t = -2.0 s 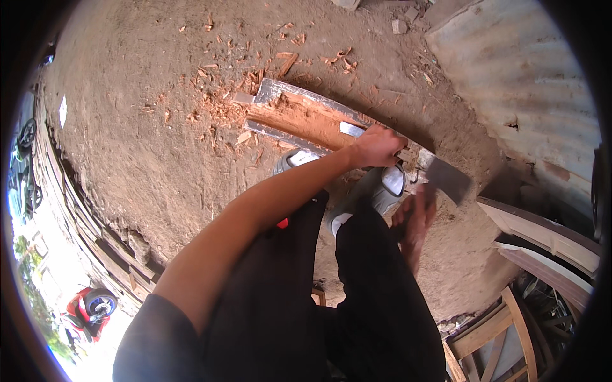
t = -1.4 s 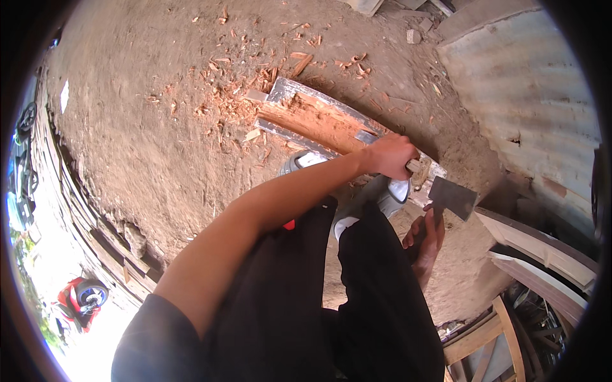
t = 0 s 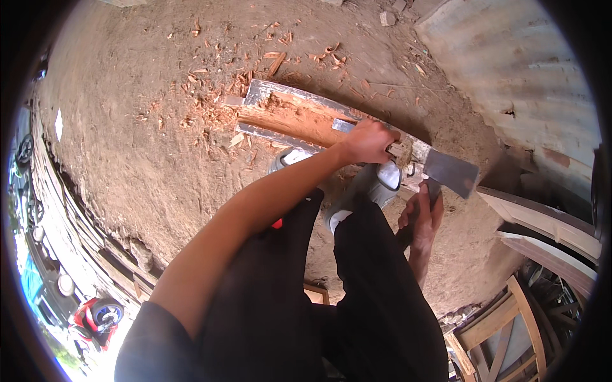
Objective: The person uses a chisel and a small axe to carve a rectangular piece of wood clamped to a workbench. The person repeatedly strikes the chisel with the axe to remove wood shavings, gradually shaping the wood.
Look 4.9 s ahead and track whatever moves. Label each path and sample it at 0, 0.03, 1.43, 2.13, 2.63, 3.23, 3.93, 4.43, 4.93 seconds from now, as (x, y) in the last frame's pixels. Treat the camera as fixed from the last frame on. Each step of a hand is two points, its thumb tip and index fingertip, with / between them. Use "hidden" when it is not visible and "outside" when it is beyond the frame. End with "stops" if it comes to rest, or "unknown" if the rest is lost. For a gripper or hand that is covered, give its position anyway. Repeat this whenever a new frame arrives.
wooden-handled chisel: (367, 138) (369, 138) (369, 135) (365, 136) (366, 135) (362, 131) (347, 137) (366, 126) (379, 145)
small axe: (442, 181) (445, 184) (441, 180) (426, 174) (452, 178) (438, 173) (423, 174) (433, 178) (438, 184)
left hand: (386, 158)/(392, 143) (386, 157)/(392, 143) (387, 150)/(391, 136) (385, 152)/(391, 138) (384, 154)/(388, 140) (382, 145)/(385, 133) (363, 156)/(373, 143) (387, 136)/(387, 126) (395, 159)/(400, 146)
right hand: (425, 186)/(420, 187) (423, 187)/(418, 187) (419, 182)/(416, 183) (412, 182)/(410, 183) (427, 180)/(424, 180) (421, 181)/(418, 183) (409, 184)/(406, 185) (419, 189)/(413, 187) (425, 196)/(419, 193)

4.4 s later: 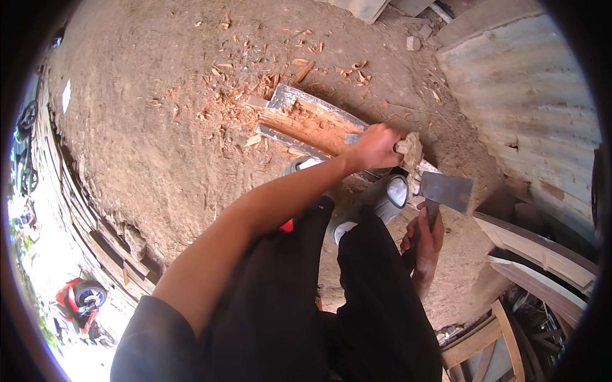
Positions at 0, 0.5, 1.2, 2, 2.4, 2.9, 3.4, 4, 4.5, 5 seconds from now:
wooden-handled chisel: (381, 144) (389, 164) (386, 158) (383, 156) (382, 156) (377, 158) (375, 155) (381, 158) stops
small axe: (438, 200) (442, 206) (453, 206) (444, 194) (456, 204) (436, 197) (448, 203) (435, 202) (447, 207) (450, 204)
left hand: (399, 156)/(400, 147) (403, 178)/(409, 167) (401, 175)/(408, 160) (400, 170)/(407, 157) (397, 171)/(403, 160) (393, 171)/(399, 161) (390, 171)/(394, 160) (396, 169)/(399, 159) (395, 174)/(402, 161) (394, 176)/(401, 162)
right hand: (425, 209)/(419, 207) (430, 216)/(424, 213) (432, 209)/(428, 207) (430, 202)/(427, 203) (439, 201)/(432, 203) (426, 206)/(420, 207) (434, 209)/(427, 207) (423, 212)/(422, 209) (425, 210)/(422, 210) (432, 208)/(427, 208)

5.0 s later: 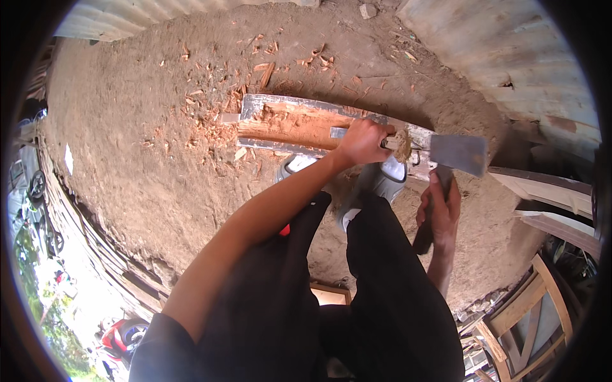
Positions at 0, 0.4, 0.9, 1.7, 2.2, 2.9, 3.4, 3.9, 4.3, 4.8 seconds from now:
small axe: (449, 165) (437, 169) (450, 167) (423, 172) (447, 177) (451, 183) (433, 179) (427, 175) (443, 174) (428, 170)
left hand: (386, 150)/(389, 135) (386, 152)/(387, 139) (384, 153)/(386, 138) (379, 156)/(383, 142) (377, 153)/(382, 139) (374, 154)/(383, 142) (383, 155)/(387, 141) stops
right hand: (430, 174)/(426, 176) (424, 175)/(420, 178) (427, 178)/(423, 180) (413, 179)/(409, 185) (427, 182)/(422, 183) (437, 192)/(426, 188) (416, 188)/(415, 186) (417, 184)/(416, 185) (424, 181)/(424, 184) (420, 179)/(417, 182)

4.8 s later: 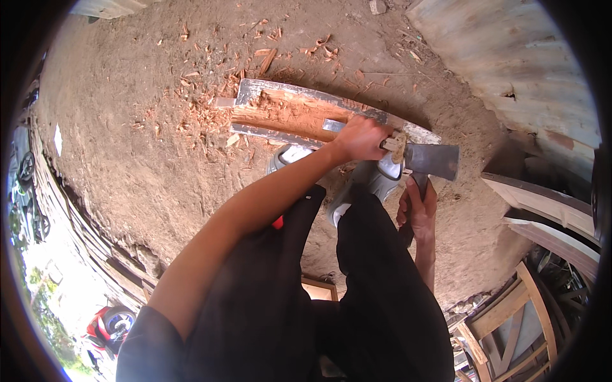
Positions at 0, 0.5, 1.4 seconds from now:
small axe: (426, 170) (441, 168) (454, 165)
right hand: (417, 179)/(413, 181) (426, 176)/(422, 179) (426, 167)/(420, 171)

